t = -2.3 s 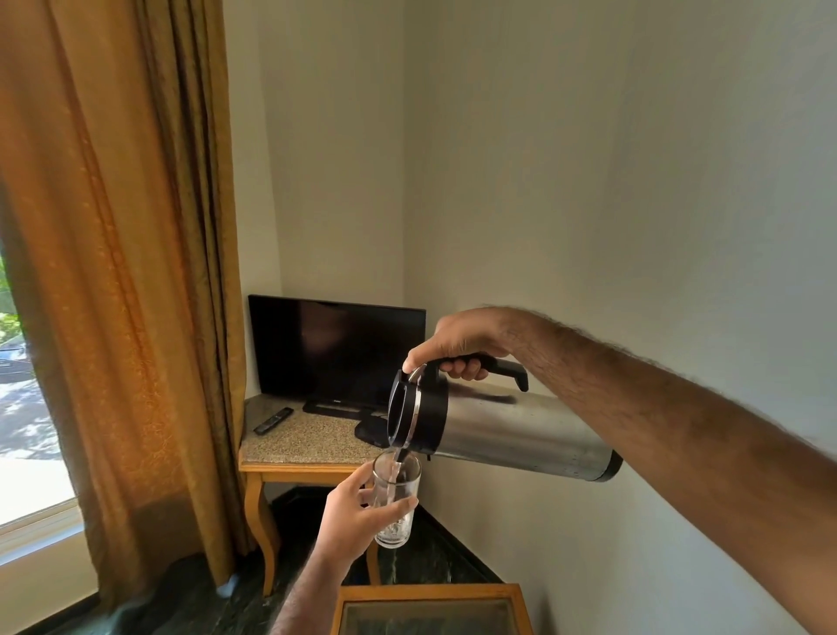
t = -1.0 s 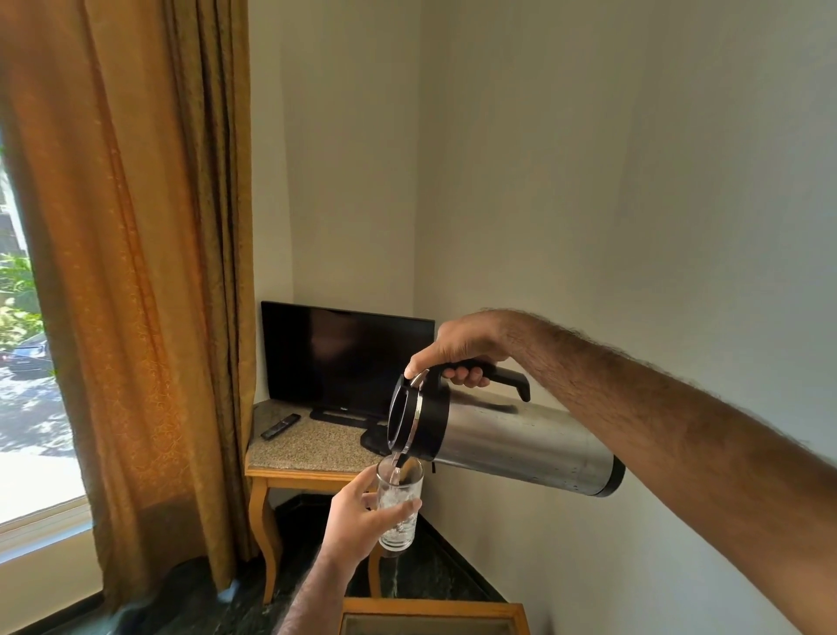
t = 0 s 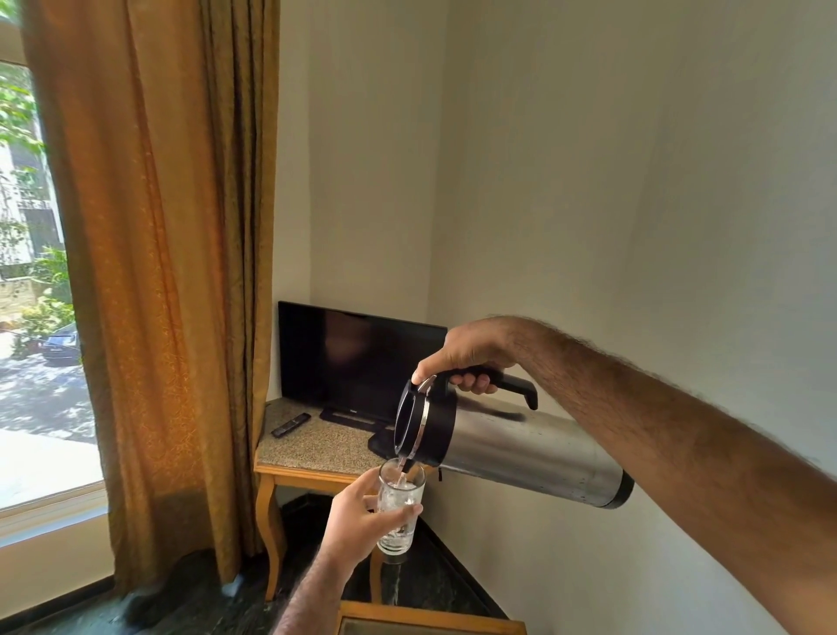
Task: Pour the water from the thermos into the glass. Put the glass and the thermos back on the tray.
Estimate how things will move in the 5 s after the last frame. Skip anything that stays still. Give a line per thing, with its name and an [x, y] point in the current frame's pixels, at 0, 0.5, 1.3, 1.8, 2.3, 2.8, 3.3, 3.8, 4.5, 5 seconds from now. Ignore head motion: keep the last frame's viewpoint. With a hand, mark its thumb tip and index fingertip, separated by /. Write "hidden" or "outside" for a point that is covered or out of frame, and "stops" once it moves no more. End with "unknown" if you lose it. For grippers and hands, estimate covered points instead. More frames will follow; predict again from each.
clear drinking glass: [399, 507] [397, 505] [393, 507] [392, 510] [393, 512] [389, 506] [388, 550] outside outside outside
steel thermos with black lid and handle: [511, 444] [507, 443] [504, 443] [503, 449] [500, 459] [472, 497] [480, 541] [488, 611] outside outside
left hand: [422, 510]/[408, 472] [420, 507]/[404, 465] [417, 510]/[396, 472] [415, 511]/[396, 470] [415, 514]/[397, 474] [412, 507]/[392, 480] [409, 572]/[384, 537] outside outside outside
right hand: [416, 382]/[456, 377] [413, 380]/[455, 376] [409, 381]/[450, 377] [410, 387]/[450, 382] [418, 386]/[458, 388] [487, 377]/[498, 430] [512, 517]/[510, 535] [525, 623]/outside outside outside

